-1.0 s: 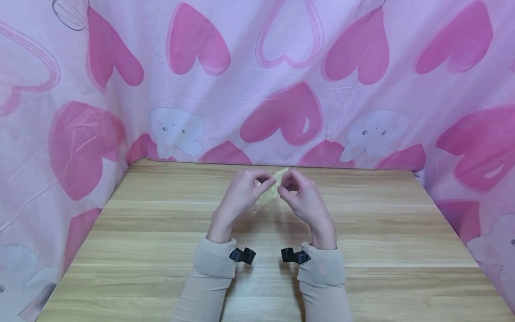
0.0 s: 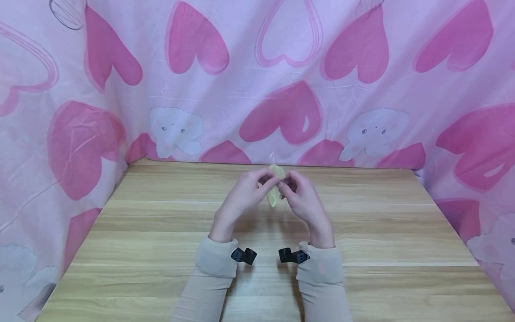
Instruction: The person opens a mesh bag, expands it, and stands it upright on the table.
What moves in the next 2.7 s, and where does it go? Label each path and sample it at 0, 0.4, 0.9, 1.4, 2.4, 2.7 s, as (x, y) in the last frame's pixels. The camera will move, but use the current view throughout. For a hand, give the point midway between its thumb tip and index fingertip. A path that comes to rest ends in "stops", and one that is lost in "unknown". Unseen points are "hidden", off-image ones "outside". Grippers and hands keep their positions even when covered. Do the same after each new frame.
yellow mesh drawstring bag: (275, 186) (277, 186) (276, 194) (285, 177) (285, 170) (282, 174)
right hand: (279, 184) (281, 184) (282, 181) (290, 180) (291, 172) (289, 172)

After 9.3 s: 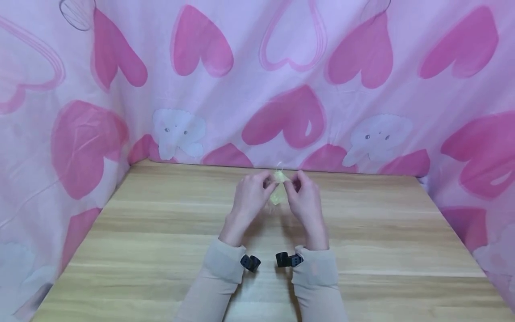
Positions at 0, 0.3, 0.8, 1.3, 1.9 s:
yellow mesh drawstring bag: (278, 188) (279, 191) (278, 180) (285, 171) (281, 173)
left hand: (278, 182) (278, 183) (272, 172) (278, 174) (273, 179)
right hand: (288, 183) (289, 185) (274, 193) (281, 189) (285, 185)

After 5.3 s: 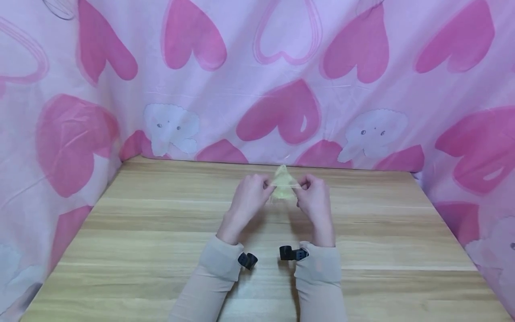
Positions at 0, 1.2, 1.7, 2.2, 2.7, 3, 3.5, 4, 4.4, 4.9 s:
yellow mesh drawstring bag: (282, 183) (289, 176) (283, 166) (276, 170) (278, 174) (271, 183) (268, 197) (269, 199) (272, 203) (278, 196)
left hand: (273, 189) (279, 184) (273, 172) (266, 165) (270, 168) (261, 178) (257, 199) (245, 195) (271, 190) (281, 194)
right hand: (294, 186) (302, 181) (292, 177) (293, 180) (294, 179) (284, 191) (282, 200) (292, 198) (300, 192) (282, 193)

